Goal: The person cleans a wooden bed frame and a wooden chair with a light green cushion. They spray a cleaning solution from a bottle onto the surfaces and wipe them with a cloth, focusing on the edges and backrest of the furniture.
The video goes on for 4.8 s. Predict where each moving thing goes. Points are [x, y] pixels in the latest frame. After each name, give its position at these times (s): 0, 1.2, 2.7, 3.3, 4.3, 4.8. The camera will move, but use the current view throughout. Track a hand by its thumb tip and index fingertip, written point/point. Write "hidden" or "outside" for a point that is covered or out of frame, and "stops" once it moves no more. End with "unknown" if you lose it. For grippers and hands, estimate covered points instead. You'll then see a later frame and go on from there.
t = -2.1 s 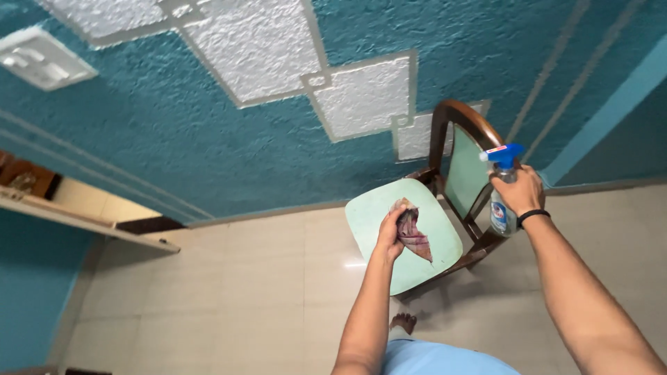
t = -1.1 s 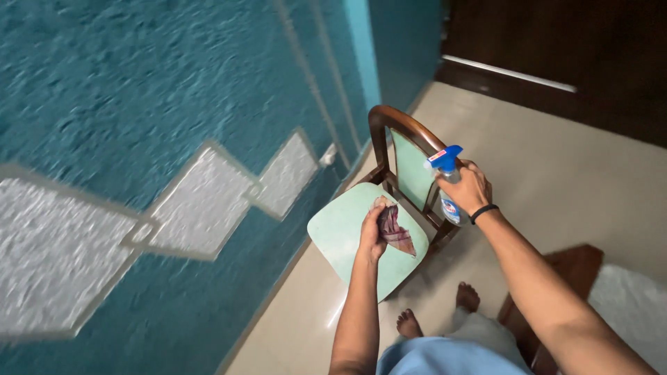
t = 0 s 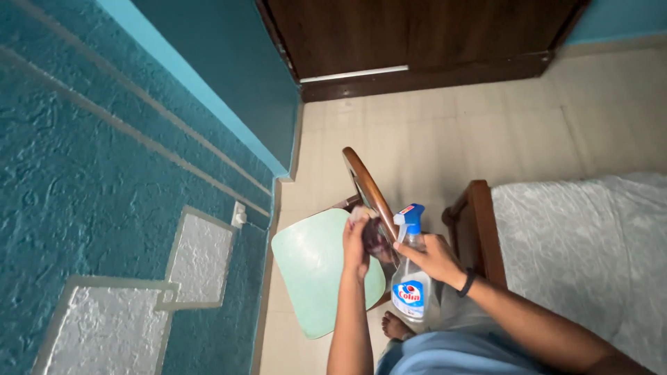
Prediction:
wooden chair with light green cushion: [349, 245] [371, 302] [382, 290] [381, 285] [380, 296] [370, 329]
pink checked cloth: [373, 234] [350, 297] [381, 294] [381, 292] [383, 320] outside
clear spray bottle with blue nozzle: [411, 271] [469, 305] [462, 308] [466, 314] [472, 316] [463, 330]
left hand: [364, 218]/[365, 211] [354, 289]/[347, 281] [388, 290]/[373, 288] [388, 287]/[374, 284] [405, 310]/[374, 308] [361, 362]/outside
right hand: [397, 247]/[403, 250] [450, 273]/[434, 268] [434, 292]/[424, 277] [440, 304]/[441, 300] [444, 305]/[443, 301] [430, 317]/[424, 307]

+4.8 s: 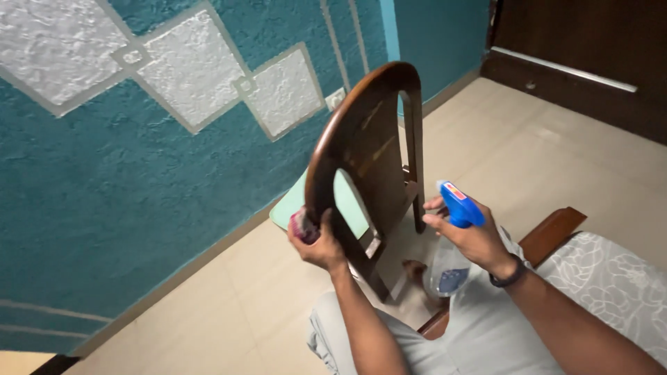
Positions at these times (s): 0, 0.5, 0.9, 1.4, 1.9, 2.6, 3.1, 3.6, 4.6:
wooden chair with light green cushion: [360, 187] [341, 191] [337, 192] [341, 191] [341, 191] [341, 191] [341, 191] [335, 207] [348, 211]
pink checked cloth: [303, 225] [273, 247] [281, 236] [301, 222] [470, 229] [570, 265] [370, 179] [238, 202] [235, 193]
clear spray bottle with blue nozzle: [454, 242] [410, 241] [419, 240] [438, 251] [538, 259] outside outside hidden hidden
left hand: [327, 209]/[295, 215] [282, 235]/[264, 245] [293, 225]/[273, 227] [315, 214]/[300, 211] [475, 224]/[469, 207] [592, 253]/[585, 252] [376, 171]/[363, 156] [237, 200]/[226, 200] [235, 196]/[218, 192]
right hand: [430, 219]/[432, 206] [379, 220]/[389, 219] [391, 224]/[402, 228] [404, 227]/[416, 233] [492, 230]/[503, 231] [611, 307]/outside [423, 172]/[428, 145] [309, 108]/[323, 116] [324, 121]/[349, 135]

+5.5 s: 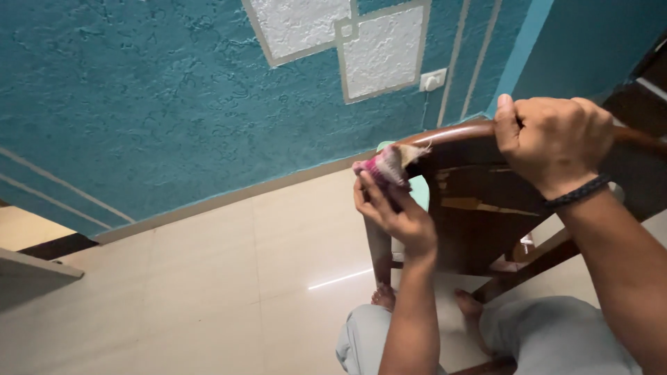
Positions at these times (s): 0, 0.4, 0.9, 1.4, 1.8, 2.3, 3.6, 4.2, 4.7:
wooden chair with light green cushion: [479, 219] [476, 222] [477, 226] [479, 226] [478, 226] [481, 226] [491, 211] [498, 207] [497, 209]
pink checked cloth: [390, 167] [386, 174] [445, 178] [424, 175] [380, 186] [376, 196] [481, 126] [509, 127] [550, 146]
left hand: [395, 185]/[368, 170] [386, 186]/[362, 175] [441, 196]/[430, 175] [415, 199]/[406, 172] [382, 199]/[362, 179] [380, 205]/[358, 186] [483, 123]/[476, 93] [531, 121]/[508, 95] [543, 143]/[552, 114]
right hand: [506, 106]/[521, 132] [501, 110]/[520, 141] [504, 113]/[523, 145] [504, 114]/[526, 141] [505, 112]/[525, 138] [506, 108]/[525, 137] outside/[649, 137] outside outside

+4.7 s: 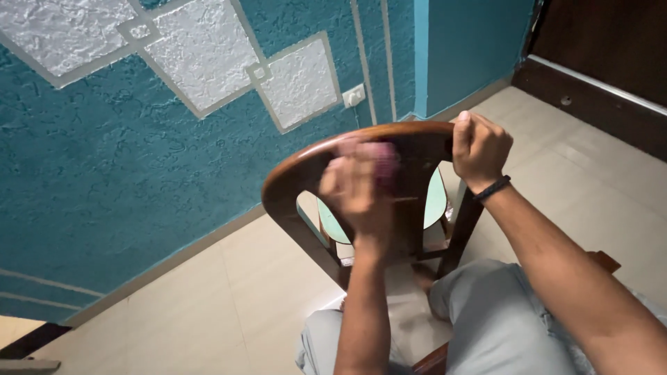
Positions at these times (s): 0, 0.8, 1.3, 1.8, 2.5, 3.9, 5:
wooden chair with light green cushion: [388, 208] [369, 209] [368, 213] [369, 213] [369, 211] [367, 209] [363, 209]
pink checked cloth: [375, 164] [365, 190] [367, 202] [365, 205] [400, 202] [421, 197] [413, 200]
left hand: [374, 161]/[365, 144] [373, 190]/[363, 177] [374, 204]/[366, 192] [375, 203]/[366, 192] [393, 209]/[403, 193] [417, 206]/[434, 188] [405, 215]/[419, 192]
right hand: [465, 114]/[458, 132] [466, 115]/[460, 133] [465, 120]/[460, 138] [465, 120]/[459, 139] [467, 121]/[461, 141] [466, 119]/[463, 140] [423, 147]/[450, 132]

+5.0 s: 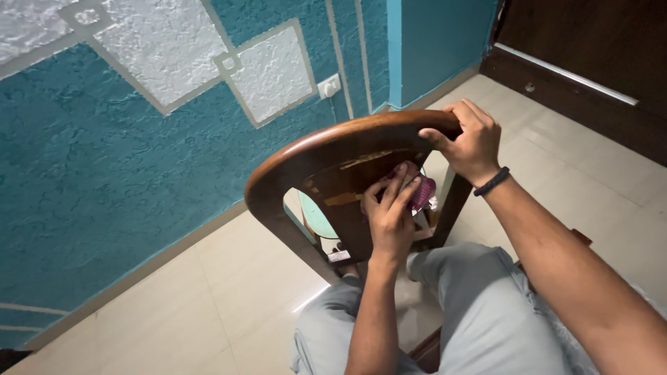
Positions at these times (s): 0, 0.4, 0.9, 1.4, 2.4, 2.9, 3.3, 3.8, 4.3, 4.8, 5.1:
wooden chair with light green cushion: [360, 203] [358, 200] [354, 199] [368, 181] [356, 178] stops
pink checked cloth: [411, 190] [380, 186] [365, 188] [361, 164] [367, 190] [370, 186] [367, 172] [368, 157] [362, 171] [380, 174] [375, 172]
left hand: [403, 206]/[416, 180] [368, 208]/[374, 176] [357, 212]/[359, 179] [354, 178]/[362, 155] [387, 201]/[402, 179] [386, 198]/[402, 176] [388, 182]/[402, 159] [380, 162]/[392, 137] [367, 173]/[374, 151] [379, 176]/[387, 162] [369, 181]/[375, 163]
right hand: [418, 133]/[442, 117] [415, 128]/[434, 112] [409, 125]/[429, 110] [400, 74]/[414, 57] [361, 66]/[361, 22] [358, 70]/[358, 27] [359, 72]/[360, 30] stops

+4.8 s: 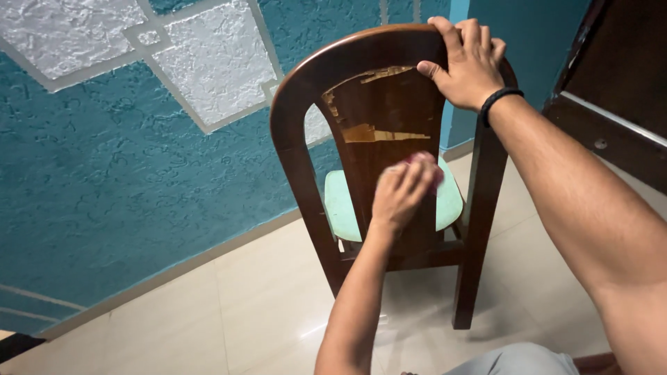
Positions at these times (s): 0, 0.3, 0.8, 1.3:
pink checked cloth: [419, 172] [414, 170] [411, 172] [390, 183]
left hand: [417, 175]/[428, 160] [406, 180]/[416, 161] [406, 181]/[407, 163] [382, 191]/[384, 170]

